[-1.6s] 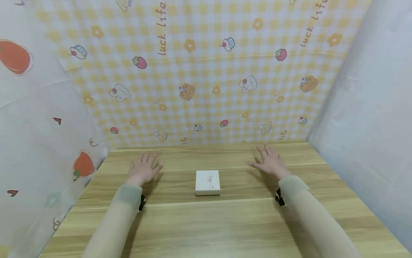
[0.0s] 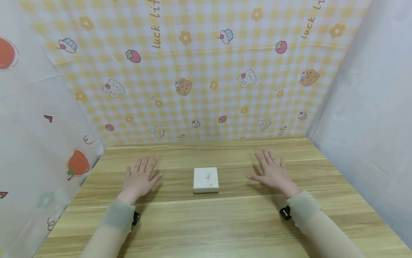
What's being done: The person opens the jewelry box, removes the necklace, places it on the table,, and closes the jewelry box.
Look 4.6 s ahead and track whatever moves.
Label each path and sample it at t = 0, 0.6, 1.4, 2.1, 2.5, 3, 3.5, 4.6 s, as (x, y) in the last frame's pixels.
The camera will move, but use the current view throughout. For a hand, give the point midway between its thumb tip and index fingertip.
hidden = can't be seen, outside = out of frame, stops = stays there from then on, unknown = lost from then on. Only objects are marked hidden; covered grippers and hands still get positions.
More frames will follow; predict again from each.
right hand: (251, 165) (248, 168) (227, 177) (216, 181) (213, 179) stops

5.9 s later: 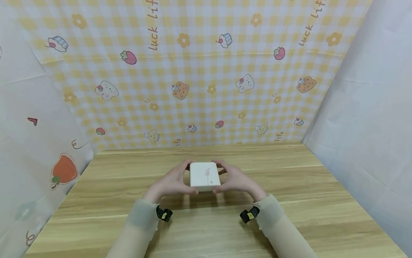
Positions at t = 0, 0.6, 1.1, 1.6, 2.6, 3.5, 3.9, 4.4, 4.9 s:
white jewelry box lid with pink print: (205, 174) (207, 169) (208, 165) (207, 166) (204, 167) (206, 169) stops
white jewelry box base: (205, 189) (207, 185) (207, 180) (207, 181) (204, 181) (206, 185) stops
left hand: (195, 179) (195, 170) (196, 169) (197, 171) (195, 172) (198, 175) stops
right hand: (210, 176) (212, 173) (213, 167) (213, 168) (202, 170) (204, 173) stops

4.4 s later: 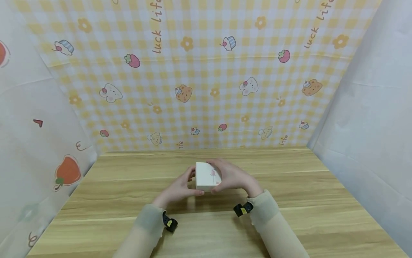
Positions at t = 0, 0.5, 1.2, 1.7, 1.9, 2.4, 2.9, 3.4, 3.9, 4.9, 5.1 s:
white jewelry box lid with pink print: (209, 174) (209, 174) (209, 174) (209, 174) (209, 174) (209, 173) (210, 173) (211, 172) (213, 169) (234, 166) (239, 168)
white jewelry box base: (208, 190) (208, 189) (209, 190) (208, 190) (208, 190) (208, 190) (209, 189) (209, 189) (207, 184) (199, 172) (198, 172)
left hand: (201, 180) (200, 180) (201, 180) (200, 180) (200, 180) (200, 181) (200, 181) (201, 181) (198, 180) (187, 174) (187, 174)
right hand: (206, 177) (206, 177) (206, 177) (206, 177) (206, 177) (207, 177) (207, 176) (207, 175) (211, 170) (230, 168) (236, 171)

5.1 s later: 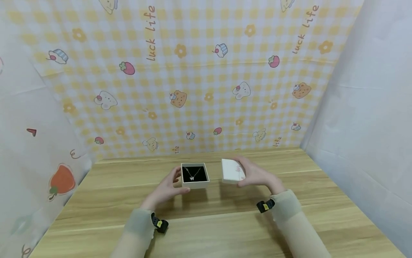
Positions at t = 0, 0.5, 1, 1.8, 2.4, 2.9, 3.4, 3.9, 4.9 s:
white jewelry box lid with pink print: (234, 171) (242, 177) (244, 183) stops
right hand: (232, 173) (242, 178) (243, 184) (243, 187) (243, 188) (237, 175) (213, 169) (203, 171) (205, 173)

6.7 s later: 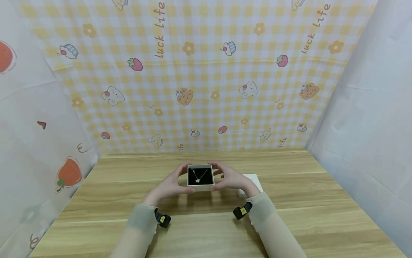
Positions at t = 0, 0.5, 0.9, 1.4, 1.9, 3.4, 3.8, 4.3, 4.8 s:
white jewelry box base: (200, 178) (201, 181) (201, 183) (200, 186) (200, 188) (199, 191) stops
black pad with silver necklace: (200, 176) (200, 180) (201, 182) (200, 184) (200, 187) stops
left hand: (191, 177) (191, 181) (191, 183) (191, 186) (190, 189) (190, 193) (189, 188) (191, 187) (192, 191)
right hand: (206, 176) (207, 179) (207, 182) (206, 185) (205, 188) (205, 191) (201, 187) stops

